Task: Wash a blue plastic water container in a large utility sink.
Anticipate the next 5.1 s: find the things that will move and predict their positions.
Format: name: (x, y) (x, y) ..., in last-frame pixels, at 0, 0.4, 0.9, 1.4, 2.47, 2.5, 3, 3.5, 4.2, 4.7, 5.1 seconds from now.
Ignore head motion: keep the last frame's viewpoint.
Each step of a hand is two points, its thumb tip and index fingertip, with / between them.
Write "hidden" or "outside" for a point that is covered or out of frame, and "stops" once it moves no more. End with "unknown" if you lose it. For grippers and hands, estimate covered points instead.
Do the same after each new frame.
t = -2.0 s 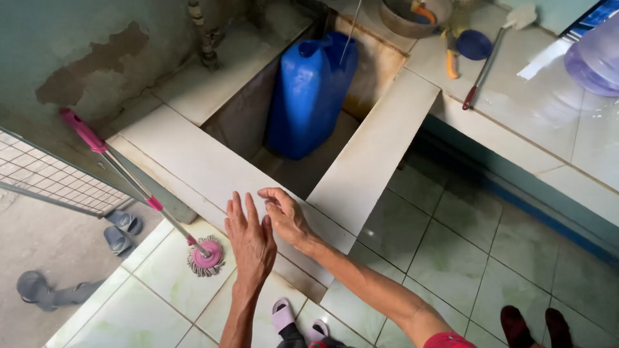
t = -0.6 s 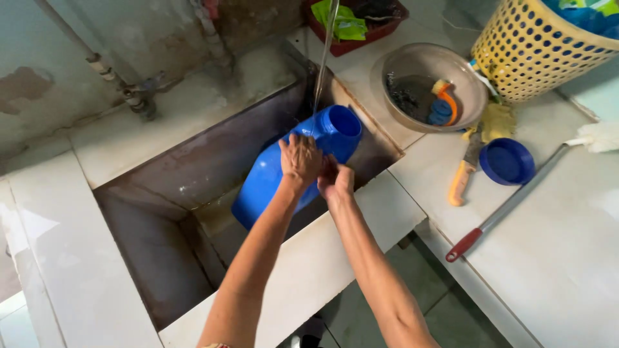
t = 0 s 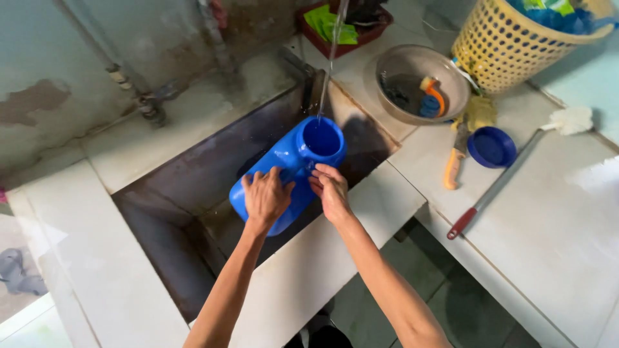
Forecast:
blue plastic water container: (288, 174) (277, 177) (280, 176) (286, 176) (267, 166) (263, 164) (248, 176) (191, 149) (215, 143) (228, 164) (260, 174)
left hand: (291, 184)/(280, 174) (275, 190)/(263, 175) (286, 180)/(273, 165) (216, 211)/(241, 209) (180, 227)/(192, 234) (180, 229)/(192, 234) (143, 209)/(165, 198) (258, 96)/(204, 49) (210, 136)/(146, 106) (168, 222)/(147, 215) (264, 175)/(252, 136)
right hand: (320, 174)/(316, 165) (337, 146)/(331, 141) (301, 156)/(306, 153) (298, 145)/(305, 145) (330, 127)/(328, 131) (334, 125)/(331, 128) (329, 154)/(321, 157) (261, 175)/(244, 190) (289, 156)/(283, 172) (327, 134)/(321, 136) (286, 153)/(285, 153)

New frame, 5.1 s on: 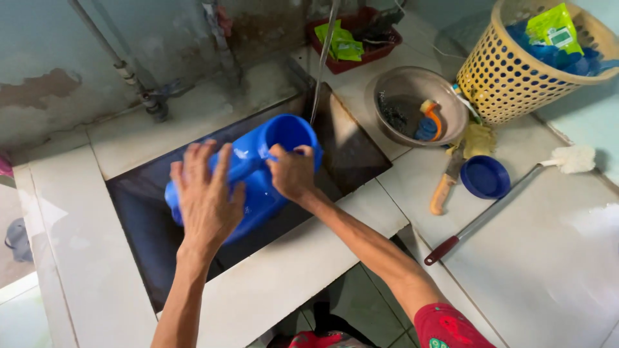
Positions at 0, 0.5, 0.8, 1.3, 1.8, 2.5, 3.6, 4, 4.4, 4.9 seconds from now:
blue plastic water container: (247, 179) (270, 200) (284, 183) (295, 169) (290, 162) (275, 153) (308, 168) (325, 163) (327, 165) (304, 172)
steel wool scourer: (392, 112) (392, 112) (392, 112) (388, 116) (425, 88) (381, 104) (265, 190) (262, 188) (228, 137) (276, 197)
left hand: (238, 185)/(226, 146) (274, 188)/(269, 157) (274, 173)/(247, 145) (285, 161)/(263, 147) (264, 160)/(240, 147) (207, 193)/(198, 176) (242, 207)/(239, 205) (248, 206)/(246, 205) (256, 211)/(252, 207) (246, 221)/(240, 220)
right hand: (269, 162)/(268, 162) (294, 174)/(287, 168) (398, 123)/(395, 118) (398, 123)/(386, 104) (439, 81)/(417, 78) (383, 102)/(380, 87) (275, 200)/(272, 179) (273, 193)/(266, 177) (237, 143)/(237, 131) (284, 203)/(278, 183)

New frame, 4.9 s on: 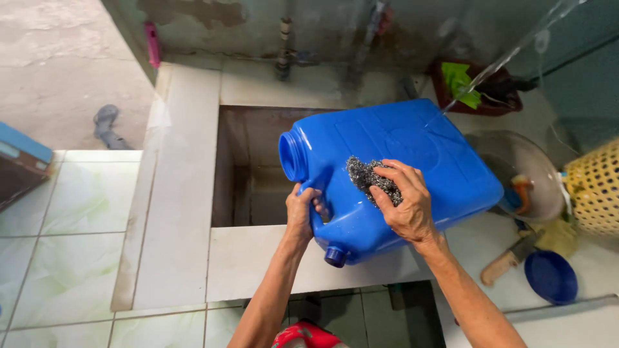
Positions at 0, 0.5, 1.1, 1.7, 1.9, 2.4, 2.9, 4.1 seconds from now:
blue plastic water container: (389, 176) (271, 167) (208, 153) (384, 127) (415, 129) (405, 151) (383, 156) (378, 177)
steel wool scourer: (372, 180) (260, 166) (287, 147) (454, 215) (461, 220) (463, 230) stops
left hand: (317, 192)/(312, 189) (210, 204)/(202, 181) (194, 174)/(133, 124) (396, 113)/(357, 52) (439, 107)/(409, 64) (426, 124)/(402, 101) (399, 133)/(377, 109) (389, 168)/(374, 175)
right hand: (373, 189)/(378, 169) (267, 177)/(263, 153) (282, 141)/(285, 125) (450, 220)/(464, 210) (456, 227)/(474, 215) (449, 140)/(450, 130) (430, 113)/(432, 99) (398, 145)/(409, 142)

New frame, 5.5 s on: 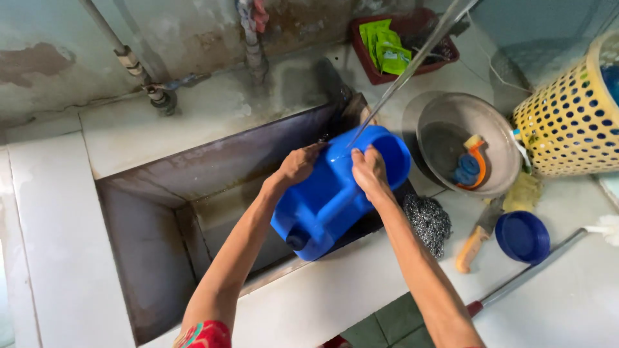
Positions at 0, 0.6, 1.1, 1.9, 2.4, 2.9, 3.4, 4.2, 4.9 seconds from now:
blue plastic water container: (337, 191) (320, 173) (334, 158) (327, 156) (297, 191) (310, 209) (318, 195) (318, 196) (201, 233)
orange scrub brush: (479, 158) (479, 158) (479, 158) (479, 158) (479, 158) (479, 158) (479, 158) (499, 142) (252, 211)
left hand: (316, 159)/(326, 146) (297, 157)/(334, 95) (291, 119)/(293, 45) (270, 224)/(275, 214) (318, 233)/(328, 234) (285, 239)/(278, 196) (303, 226)/(289, 210) (294, 190)/(295, 190) (186, 243)/(182, 257)
right hand: (356, 151)/(358, 157) (310, 125)/(313, 123) (312, 102)/(322, 98) (246, 110)/(276, 95) (287, 219)/(267, 221) (301, 200)/(303, 201) (383, 155)/(377, 146) (494, 148)/(505, 143) (252, 207)/(248, 201)

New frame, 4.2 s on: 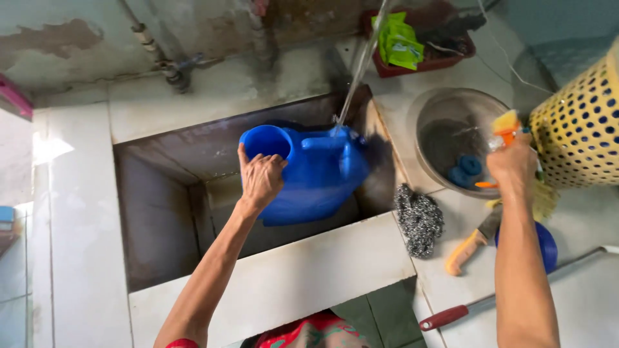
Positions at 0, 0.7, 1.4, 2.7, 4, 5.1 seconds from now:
blue plastic water container: (305, 174) (189, 193) (189, 188) (209, 184) (200, 183) (203, 189)
orange scrub brush: (507, 140) (198, 183) (190, 184) (159, 190) (147, 210) (150, 223)
left hand: (281, 166)/(283, 166) (174, 199)/(171, 212) (186, 193)/(180, 208) (194, 204)/(189, 212) stops
right hand: (503, 147)/(517, 143) (238, 175)/(235, 170) (241, 182)/(237, 175) (206, 178)/(208, 175) (215, 202)/(219, 187) (217, 212)/(223, 201)

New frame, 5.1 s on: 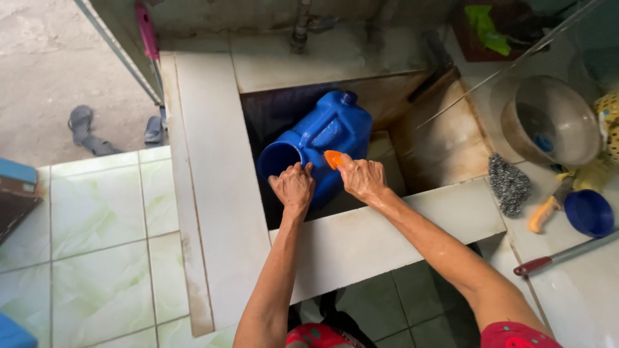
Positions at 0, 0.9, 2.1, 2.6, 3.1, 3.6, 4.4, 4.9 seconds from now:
blue plastic water container: (317, 150) (321, 155) (324, 164) (324, 159) (324, 162) (329, 157) (314, 148) (317, 145)
orange scrub brush: (337, 160) (375, 140) (376, 122) (316, 161) (328, 149) (342, 150) (309, 152) (321, 149)
left hand: (308, 163)/(301, 172) (312, 163)/(283, 147) (326, 171)/(315, 148) (316, 164)/(303, 151) (320, 172)/(306, 154) (317, 196)/(286, 158) (298, 180)/(297, 180) (300, 173)/(297, 174)
right hand: (339, 168)/(344, 159) (377, 143)/(377, 142) (376, 125)/(377, 118) (319, 169)/(321, 158) (332, 155)/(332, 143) (341, 153)/(344, 145) (312, 160)/(314, 153) (324, 156)/(327, 152)

